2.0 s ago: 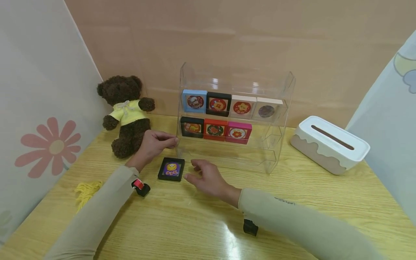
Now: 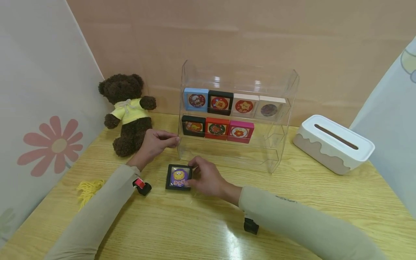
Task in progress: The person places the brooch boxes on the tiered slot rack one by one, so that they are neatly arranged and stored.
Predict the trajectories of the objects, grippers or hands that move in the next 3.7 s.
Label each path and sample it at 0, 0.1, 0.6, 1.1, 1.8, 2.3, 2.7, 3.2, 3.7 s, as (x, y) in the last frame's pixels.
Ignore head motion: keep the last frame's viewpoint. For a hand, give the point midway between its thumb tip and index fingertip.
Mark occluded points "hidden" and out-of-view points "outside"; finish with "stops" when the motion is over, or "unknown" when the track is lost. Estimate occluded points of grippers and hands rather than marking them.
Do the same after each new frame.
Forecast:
black brooch box with purple and yellow badge: (179, 178) (181, 178) (199, 180) (232, 164) (267, 130) (275, 119) (273, 120) (268, 127) (265, 133)
right hand: (188, 177) (190, 177) (211, 178) (247, 161) (286, 124) (295, 113) (290, 114) (284, 121) (281, 128)

